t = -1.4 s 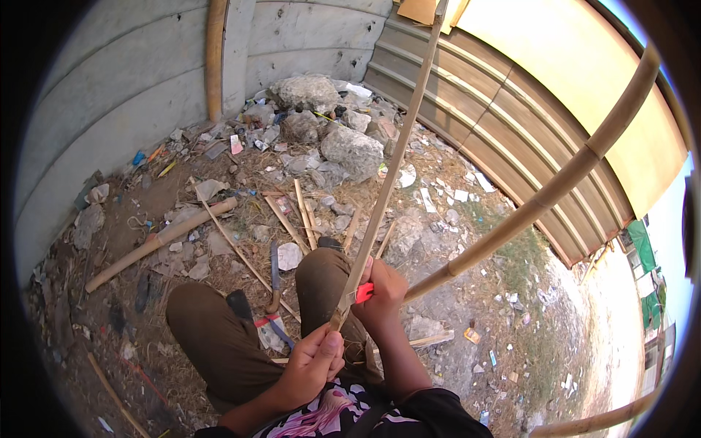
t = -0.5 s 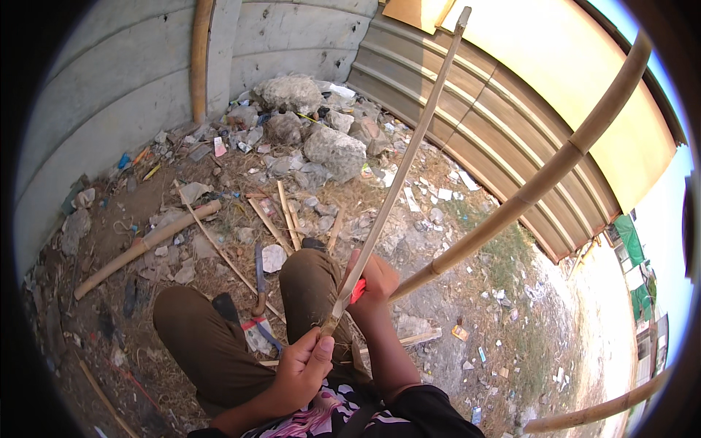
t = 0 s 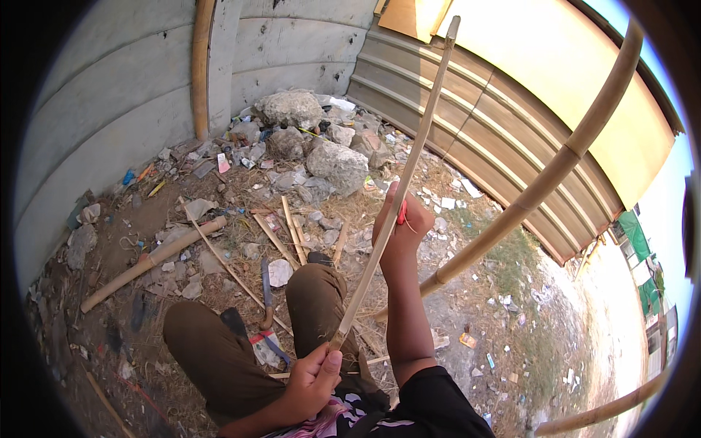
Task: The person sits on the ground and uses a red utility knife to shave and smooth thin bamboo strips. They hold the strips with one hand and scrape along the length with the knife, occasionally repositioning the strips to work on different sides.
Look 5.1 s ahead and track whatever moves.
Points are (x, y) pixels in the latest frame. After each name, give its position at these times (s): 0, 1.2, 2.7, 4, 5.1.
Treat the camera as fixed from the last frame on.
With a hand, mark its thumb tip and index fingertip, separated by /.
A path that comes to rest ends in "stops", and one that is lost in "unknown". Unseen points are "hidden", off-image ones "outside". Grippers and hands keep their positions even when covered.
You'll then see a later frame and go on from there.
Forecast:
red utility knife: (402, 212) (382, 299) (479, 201) (325, 343) (391, 234)
thin bamboo strip: (404, 184) (425, 205) (428, 200) (364, 208) (389, 203)
left hand: (338, 355)/(345, 365) (341, 363)/(338, 375) (340, 358)/(340, 371) (299, 352)/(311, 375) (314, 358)/(320, 379)
right hand: (397, 184)/(395, 214) (377, 270)/(376, 283) (469, 179)/(444, 201) (314, 322)/(326, 335) (386, 211)/(385, 230)

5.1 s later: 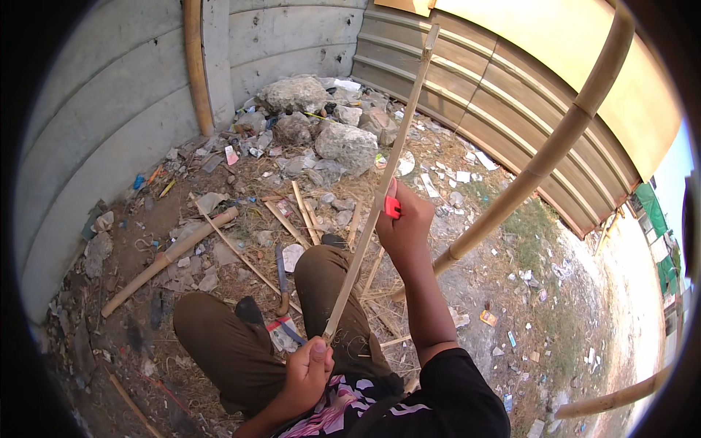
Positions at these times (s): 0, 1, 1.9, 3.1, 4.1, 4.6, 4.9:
red utility knife: (392, 208) (381, 230) (358, 296) (420, 208) (345, 318) (359, 283) (409, 217)
thin bamboo strip: (389, 175) (385, 178) (390, 174) (424, 177) (385, 166) (383, 162) (418, 166)
left hand: (318, 341)/(326, 363) (324, 346)/(329, 366) (326, 330)/(331, 352) (338, 345)/(341, 365) (325, 339)/(331, 360) (328, 342)/(334, 364) (336, 344)/(340, 365)
right hand: (385, 183)/(386, 203) (375, 208)/(372, 223) (350, 269)/(359, 284) (406, 176)/(399, 212) (343, 275)/(348, 294) (365, 233)/(367, 254) (396, 185)/(394, 214)

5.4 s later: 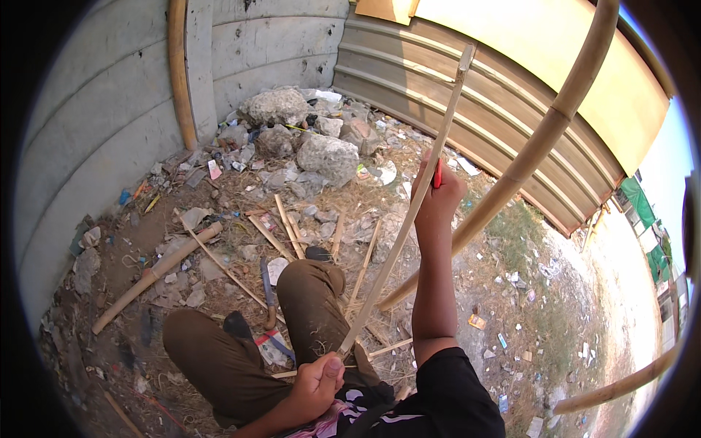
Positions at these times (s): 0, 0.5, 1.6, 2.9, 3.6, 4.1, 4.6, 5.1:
red utility knife: (437, 175) (476, 142) (348, 325) (413, 155) (335, 318) (388, 154) (328, 319) (326, 320)
thin bamboo strip: (419, 197) (441, 214) (397, 178) (392, 189) (359, 168) (377, 169) (357, 191) (334, 180)
left hand: (334, 360)/(337, 380) (347, 357)/(349, 379) (323, 347)/(325, 361) (322, 347)/(324, 367) (312, 342)/(317, 361) (318, 348)/(325, 370) (307, 334)/(318, 344) (306, 341)/(313, 352)
right hand: (421, 163)/(420, 182) (459, 122)/(456, 159) (336, 293)/(347, 308) (395, 144)/(398, 171) (324, 294)/(332, 293) (376, 142)/(381, 169) (319, 299)/(334, 303) (315, 294)/(328, 296)

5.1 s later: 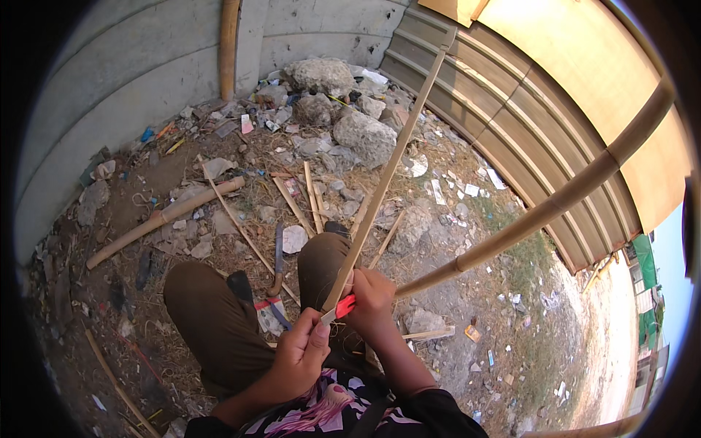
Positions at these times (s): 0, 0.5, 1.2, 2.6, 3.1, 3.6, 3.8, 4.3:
red utility knife: (345, 307) (460, 177) (353, 285) (374, 275) (384, 262) (374, 286) (397, 255) (374, 249)
thin bamboo strip: (389, 173) (419, 191) (388, 176) (317, 180) (161, 121) (215, 215) (133, 145) (155, 130)
left hand: (326, 326)/(329, 337) (335, 334)/(335, 340) (325, 327)/(325, 335) (273, 305)/(278, 324) (174, 284)/(190, 305) (202, 317)/(213, 310) (134, 269)/(137, 258) (124, 97)/(123, 99)
right hand: (340, 279)/(352, 283) (441, 170)/(437, 191) (350, 252)/(360, 268) (362, 271)/(360, 277) (381, 266)/(368, 253) (374, 288)/(377, 287) (398, 266)/(400, 262) (376, 268)/(382, 253)

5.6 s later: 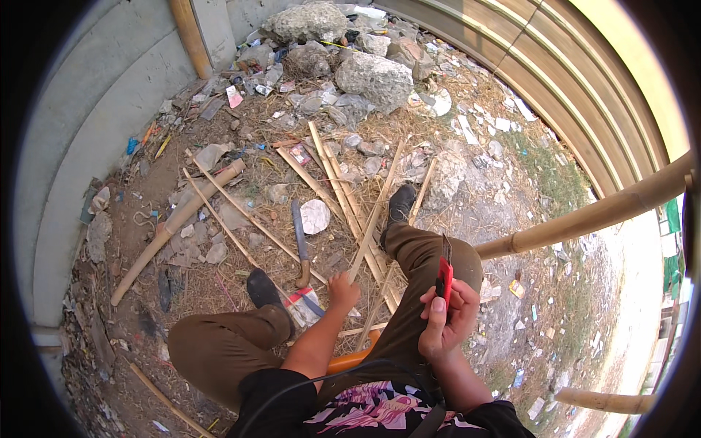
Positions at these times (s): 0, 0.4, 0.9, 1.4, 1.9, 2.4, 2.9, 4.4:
red utility knife: (444, 280) (438, 273) (451, 269) (384, 225) (405, 211) (371, 212) (401, 308) (524, 166)
wide bamboo strip: (373, 217) (370, 213) (376, 216) (365, 137) (385, 137) (359, 139) (369, 197) (504, 223)
left hand: (356, 283)/(349, 280) (352, 252)/(342, 253) (365, 234)/(363, 236) (368, 317)/(360, 306) (341, 307)/(309, 278) (324, 295)/(340, 304) (355, 329)/(367, 333) (399, 379)/(405, 384)
right hand: (440, 300)/(453, 279) (435, 294)/(447, 272) (436, 279)/(435, 276) (346, 244)/(358, 246) (366, 231)/(360, 216) (339, 227)/(334, 228) (393, 320)/(403, 312) (526, 161)/(524, 173)

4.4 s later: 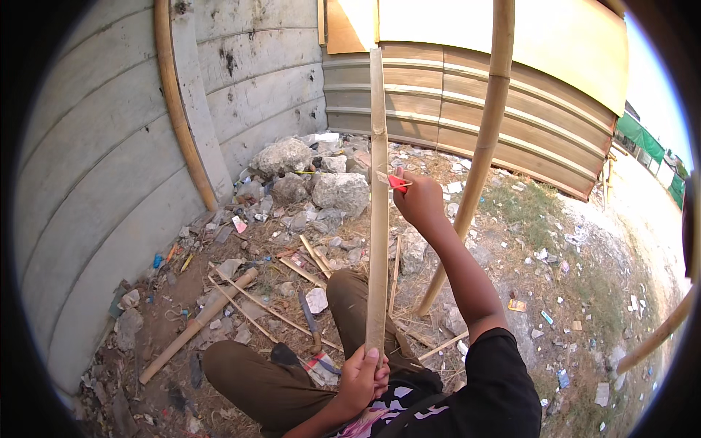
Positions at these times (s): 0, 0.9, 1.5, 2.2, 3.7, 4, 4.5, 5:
red utility knife: (399, 184) (368, 332) (409, 209) (377, 328) (377, 334) (380, 332) (368, 303) (420, 156)
wide bamboo strip: (379, 208) (331, 190) (395, 193) (356, 198) (358, 190) (366, 195) (342, 197) (399, 198)
left hand: (375, 349)/(385, 360) (346, 344)/(362, 350) (380, 359)/(392, 369) (355, 348)/(369, 359) (356, 347)/(368, 355) (360, 353)/(369, 356) (354, 351)/(364, 353) (377, 359)/(383, 362)
right hand: (396, 180)/(404, 188) (360, 309)/(372, 319) (399, 198)/(396, 207) (366, 299)/(380, 312) (374, 307)/(388, 320) (381, 299)/(391, 313) (369, 266)/(378, 282) (408, 157)/(413, 167)

